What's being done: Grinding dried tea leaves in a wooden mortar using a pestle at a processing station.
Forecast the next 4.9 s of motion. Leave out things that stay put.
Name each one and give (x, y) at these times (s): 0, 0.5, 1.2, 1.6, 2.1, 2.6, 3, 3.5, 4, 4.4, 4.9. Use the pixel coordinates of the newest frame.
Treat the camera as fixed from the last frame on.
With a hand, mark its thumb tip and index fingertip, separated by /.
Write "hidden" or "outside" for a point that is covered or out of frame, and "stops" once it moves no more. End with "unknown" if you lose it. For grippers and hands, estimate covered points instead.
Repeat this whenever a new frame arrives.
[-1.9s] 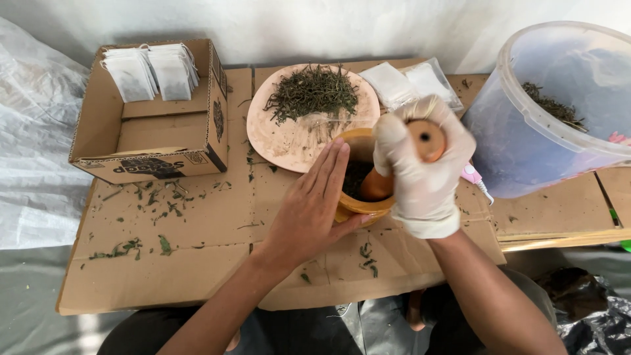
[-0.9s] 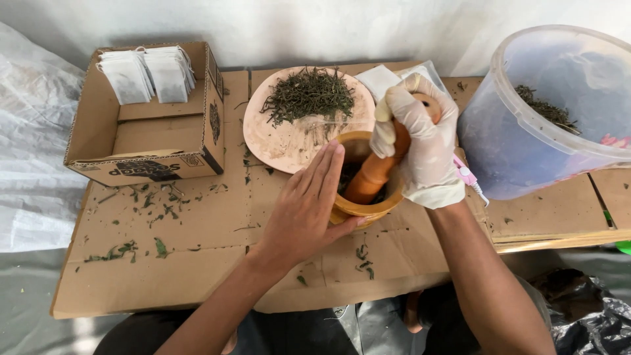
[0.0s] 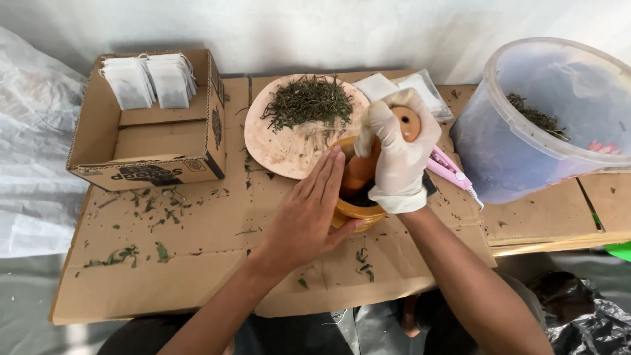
wooden pestle: (380, 153) (377, 166) (381, 162) (387, 160) (383, 149) (381, 154) (380, 150) (384, 161) (378, 165) (383, 158) (411, 163)
right hand: (373, 101)/(378, 121) (366, 122)/(375, 141) (366, 119)/(376, 132) (373, 115)/(384, 126) (390, 87)/(394, 104) (394, 81)/(385, 100) (371, 95)/(375, 109) (357, 104)/(363, 122) (345, 120)/(358, 126) (345, 149)/(372, 119) (368, 152)/(392, 131)

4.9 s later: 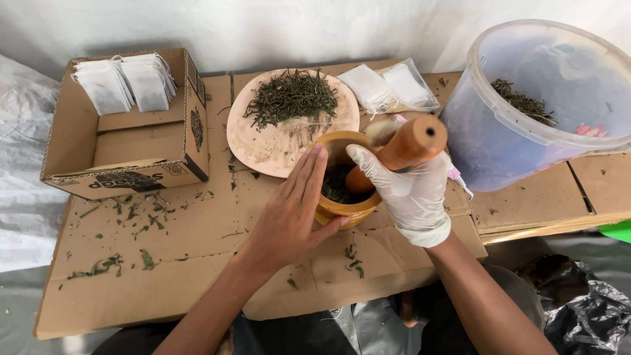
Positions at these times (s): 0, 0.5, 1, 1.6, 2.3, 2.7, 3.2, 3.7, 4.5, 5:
wooden pestle: (392, 157) (378, 147) (382, 144) (380, 155) (375, 153) (372, 152) (368, 152) (365, 156) (381, 157) (361, 150)
right hand: (348, 147)/(372, 125) (379, 92)/(376, 102) (378, 89)/(380, 101) (369, 112)/(382, 126) (369, 105)/(367, 127) (370, 100)/(368, 118) (384, 105)/(380, 138) (396, 104)/(367, 139) (411, 86)/(386, 118) (344, 108)/(349, 111)

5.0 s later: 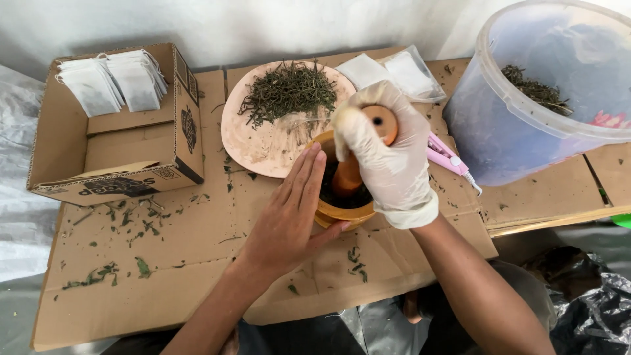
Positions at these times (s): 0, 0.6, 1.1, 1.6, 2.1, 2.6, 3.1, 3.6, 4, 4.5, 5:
wooden pestle: (361, 155) (367, 157) (392, 156) (376, 166) (380, 162) (373, 155) (379, 151) (389, 157) (376, 147) (387, 155) (390, 163)
right hand: (340, 109)/(346, 111) (375, 95)/(375, 115) (391, 114)/(399, 130) (405, 103)/(402, 126) (395, 93)/(391, 124) (400, 86)/(401, 112) (401, 88)/(406, 105) (393, 101)/(397, 119) (400, 86)/(402, 107) (395, 96)/(406, 111) (417, 96)/(421, 128)

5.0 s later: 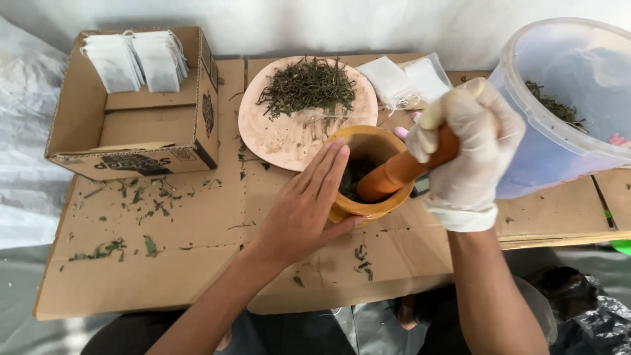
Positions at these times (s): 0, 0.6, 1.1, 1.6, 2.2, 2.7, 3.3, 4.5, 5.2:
wooden pestle: (414, 161) (411, 152) (393, 155) (404, 144) (411, 144) (420, 159) (415, 151) (410, 154) (421, 163)
right hand: (448, 97)/(448, 129) (423, 89)/(423, 112) (401, 101)/(408, 120) (437, 82)/(427, 109) (437, 83)/(436, 102) (427, 113)/(418, 128) (467, 94)/(449, 117) (460, 100)/(427, 127) (437, 105)/(436, 148)

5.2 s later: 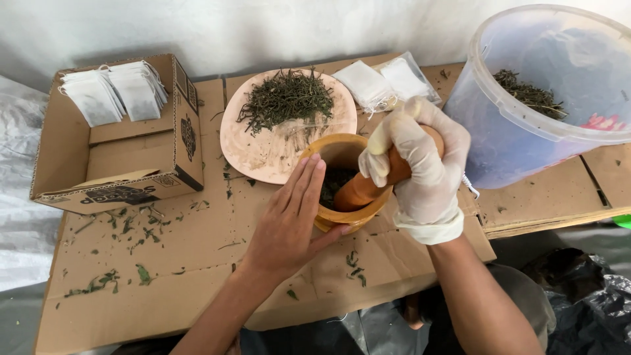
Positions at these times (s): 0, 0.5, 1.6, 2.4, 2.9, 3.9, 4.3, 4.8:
wooden pestle: (384, 173) (379, 175) (384, 161) (362, 161) (365, 153) (357, 153) (354, 149) (363, 158)
right hand: (390, 114)/(396, 156) (384, 120)/(379, 157) (384, 113)/(392, 132) (324, 117)/(347, 130) (321, 109)/(346, 128) (313, 109)/(334, 120) (322, 105)/(347, 112) (319, 127)/(344, 139)

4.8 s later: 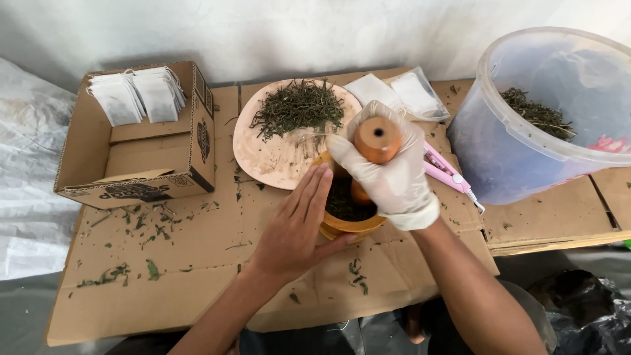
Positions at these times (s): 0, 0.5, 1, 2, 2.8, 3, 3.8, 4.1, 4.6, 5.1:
wooden pestle: (370, 168) (384, 166) (385, 169) (390, 161) (366, 174) (377, 156) (360, 179) (370, 173) (368, 173) (372, 168)
right hand: (330, 137)/(352, 149) (350, 129)/(379, 148) (350, 130)/(375, 144) (362, 118)/(384, 139) (329, 135)/(347, 149) (340, 116)/(362, 135) (319, 155)/(344, 156) (347, 124)/(367, 145) (321, 140)/(342, 148) (347, 117)/(365, 132)

